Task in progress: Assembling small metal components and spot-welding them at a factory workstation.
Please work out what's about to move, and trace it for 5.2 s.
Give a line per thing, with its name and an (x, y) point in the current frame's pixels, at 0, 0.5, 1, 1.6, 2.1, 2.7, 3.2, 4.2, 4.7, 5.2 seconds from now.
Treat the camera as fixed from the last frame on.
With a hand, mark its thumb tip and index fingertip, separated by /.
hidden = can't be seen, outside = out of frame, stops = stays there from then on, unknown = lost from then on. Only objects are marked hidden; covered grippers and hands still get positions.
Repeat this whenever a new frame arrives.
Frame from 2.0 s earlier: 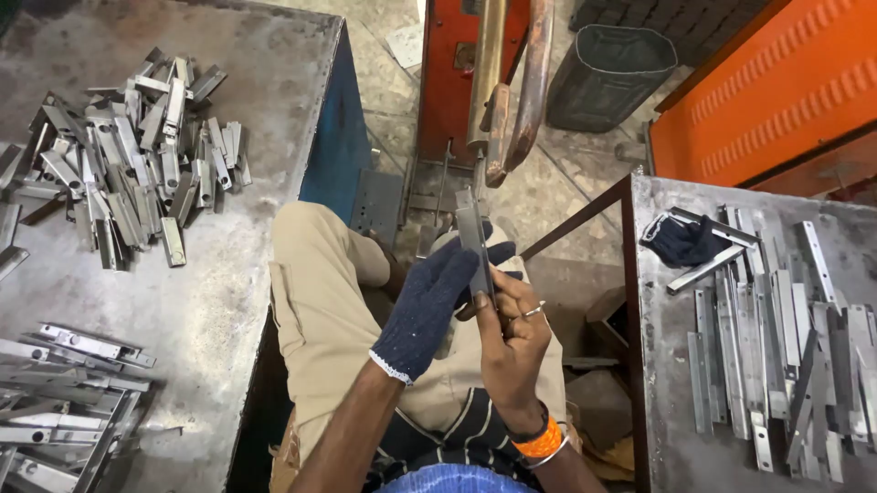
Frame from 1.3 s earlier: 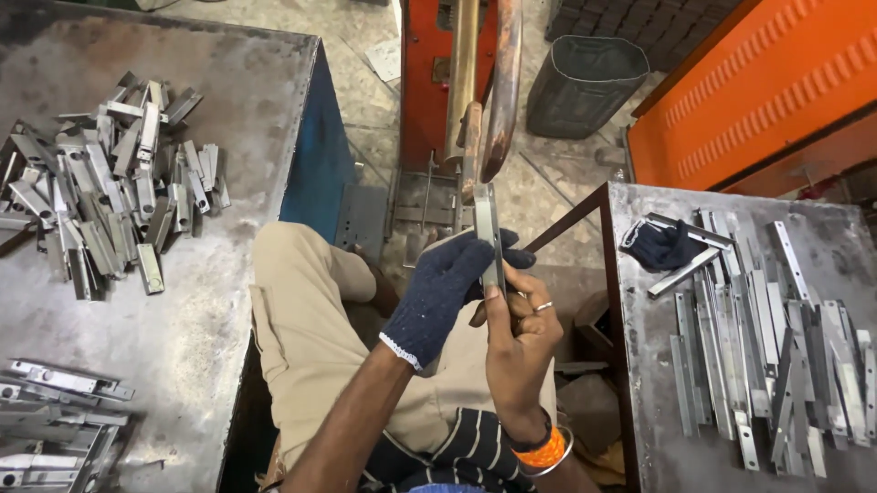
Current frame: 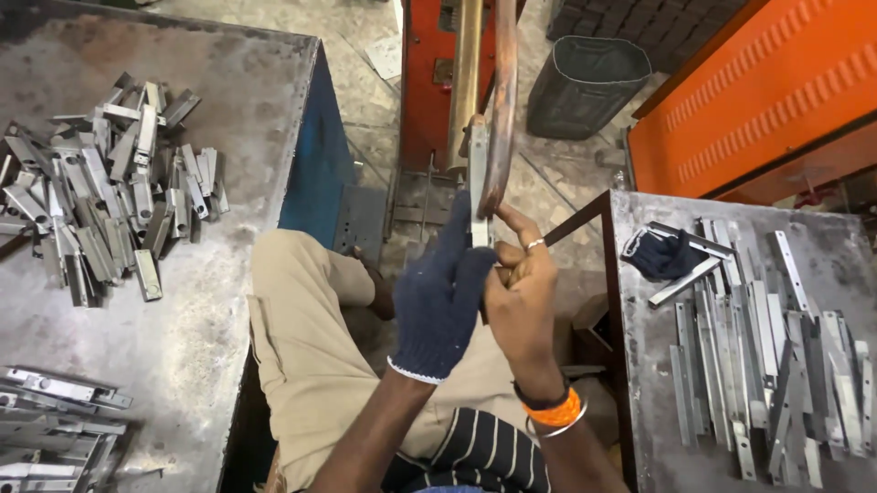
metal channel assembly: (480, 185) (485, 178) (442, 198) (16, 392) hidden hidden hidden hidden hidden hidden
short metal channel: hidden hidden hidden hidden hidden (160, 322) (344, 260) (431, 299) (422, 297) (395, 290)
long metal strip: hidden hidden hidden hidden hidden hidden hidden (660, 363) (630, 315) (400, 271)
left hand: (480, 251)/(460, 198) (498, 249)/(468, 188) (436, 249)/(438, 223) (62, 396)/(16, 419) (177, 289)/(154, 296) (173, 331)/(176, 340) (340, 289)/(321, 291) (428, 278)/(443, 281) (410, 288)/(422, 287) (374, 293)/(394, 288)
right hand: (477, 253)/(493, 202) (480, 248)/(496, 204) (446, 267)/(461, 226) (271, 373)/(265, 355) (279, 343)/(277, 329) (298, 322)/(294, 316) (344, 270)/(345, 261) (663, 372)/(677, 369) (632, 310)/(631, 304) (416, 295)/(416, 281)

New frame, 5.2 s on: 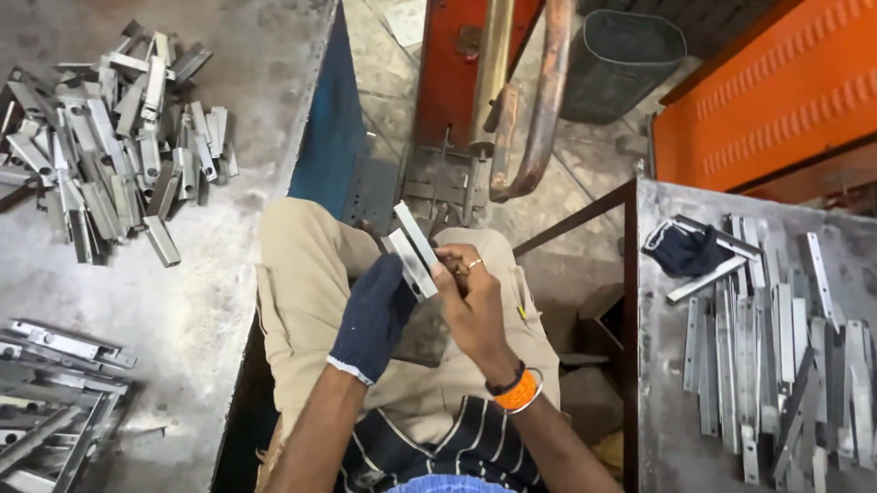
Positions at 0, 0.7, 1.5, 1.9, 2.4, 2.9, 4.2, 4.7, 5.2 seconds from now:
short metal channel: (411, 263) (412, 228) (423, 229) (426, 230) (422, 226) (426, 228) (517, 225) (504, 145) (517, 147)
long metal strip: (419, 242) (420, 237) (431, 237) (434, 237) (430, 238) (432, 236) (519, 235) (504, 159) (517, 162)
left hand: (390, 264)/(411, 261) (402, 251)/(424, 238) (415, 253)/(431, 238) (416, 255)/(430, 251) (414, 242)/(431, 247) (416, 249)/(432, 250) (515, 216)/(540, 219) (493, 223)/(490, 188) (511, 239)/(502, 187)
right hand: (435, 268)/(435, 254) (429, 293)/(433, 252) (439, 289)/(445, 254) (440, 288)/(447, 257) (438, 294)/(442, 250) (438, 285)/(445, 250) (511, 298)/(534, 232) (501, 229)/(518, 173) (510, 236)/(529, 189)

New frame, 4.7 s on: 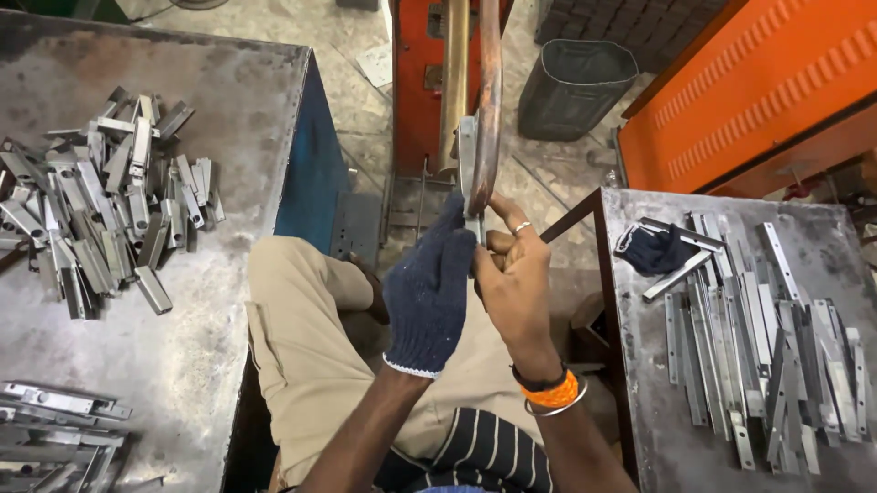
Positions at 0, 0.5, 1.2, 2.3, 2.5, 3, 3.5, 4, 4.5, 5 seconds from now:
short metal channel: (469, 164) (481, 166) (348, 233) outside outside outside hidden hidden hidden hidden
long metal strip: (470, 178) (484, 181) (371, 237) outside stops
short metal channel: (153, 289) (153, 289) (153, 289) (180, 297) (187, 330) (312, 294) (440, 292) (462, 316) (464, 303) (447, 309)
long metal strip: (671, 340) (671, 340) (671, 340) (671, 340) (671, 340) (671, 340) (671, 340) (663, 315) (640, 352) (605, 264)
left hand: (460, 240)/(455, 207) (478, 253)/(464, 206) (342, 267)/(368, 272) (206, 308)/(186, 322) (219, 336)/(210, 350) (315, 317)/(306, 319) (447, 291)/(465, 282) (452, 284)/(476, 300) (448, 288)/(464, 291) (440, 298)/(453, 296)
right hand: (471, 244)/(482, 190) (481, 250)/(494, 204) (364, 299)/(362, 265) (296, 370)/(291, 349) (291, 368)/(286, 348) (330, 301)/(329, 261) (471, 315)/(470, 299) (641, 312)/(651, 304) (641, 359)/(644, 366) (607, 281)/(597, 280)

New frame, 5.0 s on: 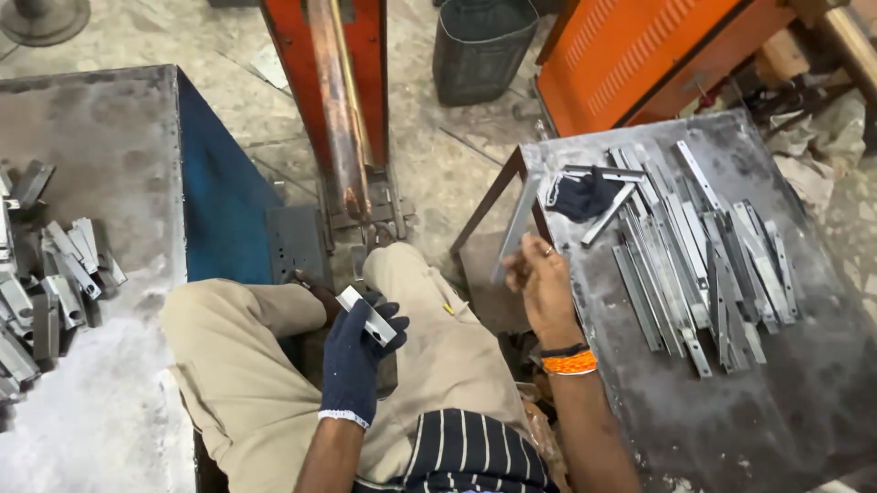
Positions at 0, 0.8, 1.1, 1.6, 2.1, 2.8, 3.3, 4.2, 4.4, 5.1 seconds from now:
short metal channel: (366, 315) (321, 324) (277, 312) (266, 313) (274, 308) (278, 315) (301, 315) (344, 265) (345, 245) (304, 196)
long metal strip: (517, 227) (368, 316) (316, 316) (310, 311) (315, 307) (302, 318) (319, 317) (363, 270) (365, 254) (324, 207)
left hand: (359, 305)/(376, 299) (348, 309)/(365, 295) (339, 310)/(353, 286) (343, 307)/(359, 286) (341, 307)/(357, 290) (317, 301)/(342, 295) (335, 310)/(355, 304) (373, 247)/(405, 241) (379, 249)/(410, 245) (362, 267)/(359, 236)
right hand: (527, 243)/(518, 243) (388, 309)/(384, 292) (362, 335)/(348, 300) (371, 337)/(361, 301) (380, 332)/(372, 297) (361, 343)/(351, 301) (372, 340)/(365, 305) (401, 296)/(401, 260) (407, 298)/(407, 262) (390, 267)/(389, 204)

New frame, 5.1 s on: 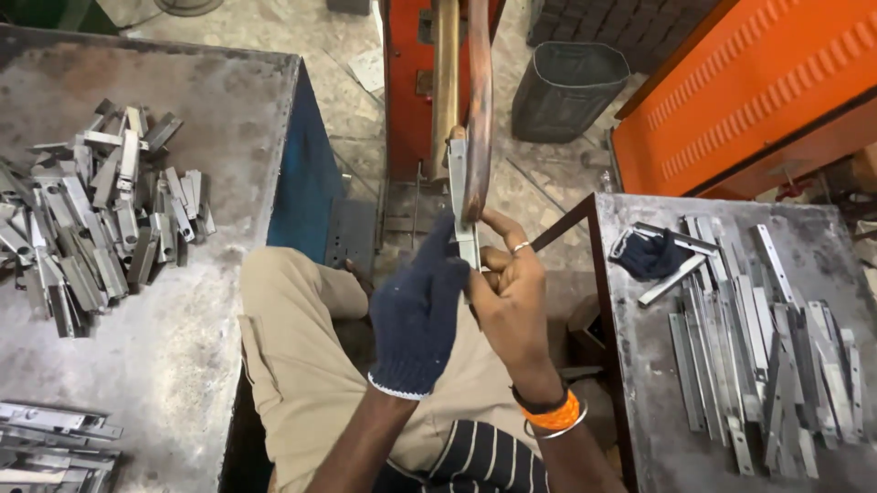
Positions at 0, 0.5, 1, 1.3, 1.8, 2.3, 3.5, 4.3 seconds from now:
short metal channel: (462, 189) (454, 174) (427, 232) (266, 311) outside outside stops
long metal strip: (465, 203) (455, 188) (430, 248) (274, 324) outside outside stops
short metal channel: hidden hidden hidden hidden hidden hidden (135, 356) (186, 348)
left hand: (453, 265)/(456, 236) (476, 277)/(452, 227) (429, 291)/(420, 250) (322, 301)/(348, 297) (23, 441)/(12, 449) (105, 309)/(55, 313) (130, 376)/(77, 379) (160, 377)/(156, 377)
right hand: (467, 272)/(480, 212) (468, 270)/(479, 218) (456, 308)/(471, 252) (347, 356)/(345, 316) (252, 423)/(242, 402) (250, 415)/(241, 400) (201, 367)/(194, 365) (187, 346)/(199, 350)

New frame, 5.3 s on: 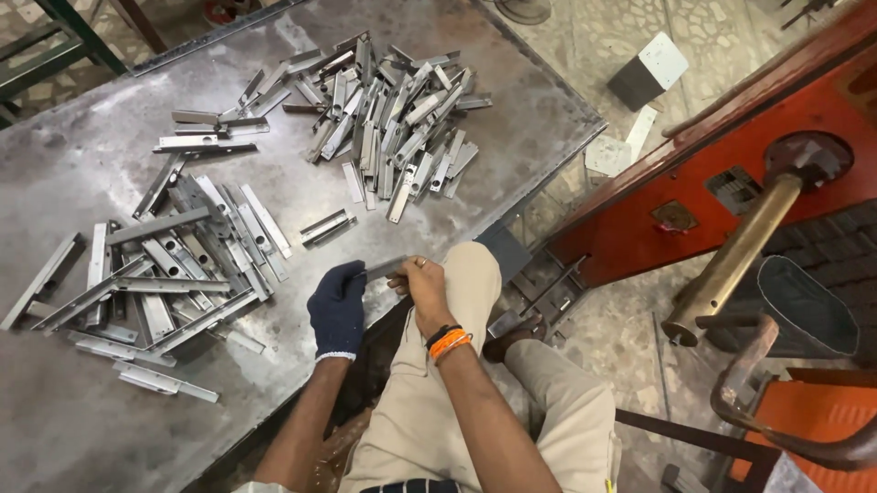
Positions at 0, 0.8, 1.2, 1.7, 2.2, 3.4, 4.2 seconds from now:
short metal channel: (384, 270) (375, 263) (412, 278) (587, 421) outside (636, 457) (589, 375)
long metal strip: hidden hidden hidden hidden outside outside (606, 424)
left hand: (360, 277)/(358, 265) (378, 279)/(339, 264) (405, 259)/(378, 226) (602, 415)/(611, 420) (695, 492)/outside (663, 451)/(668, 457) (602, 376)/(614, 371)
right hand: (403, 266)/(397, 269) (391, 276)/(403, 242) (422, 276)/(416, 281) (604, 458)/(591, 471) outside outside (605, 481)/(619, 452)

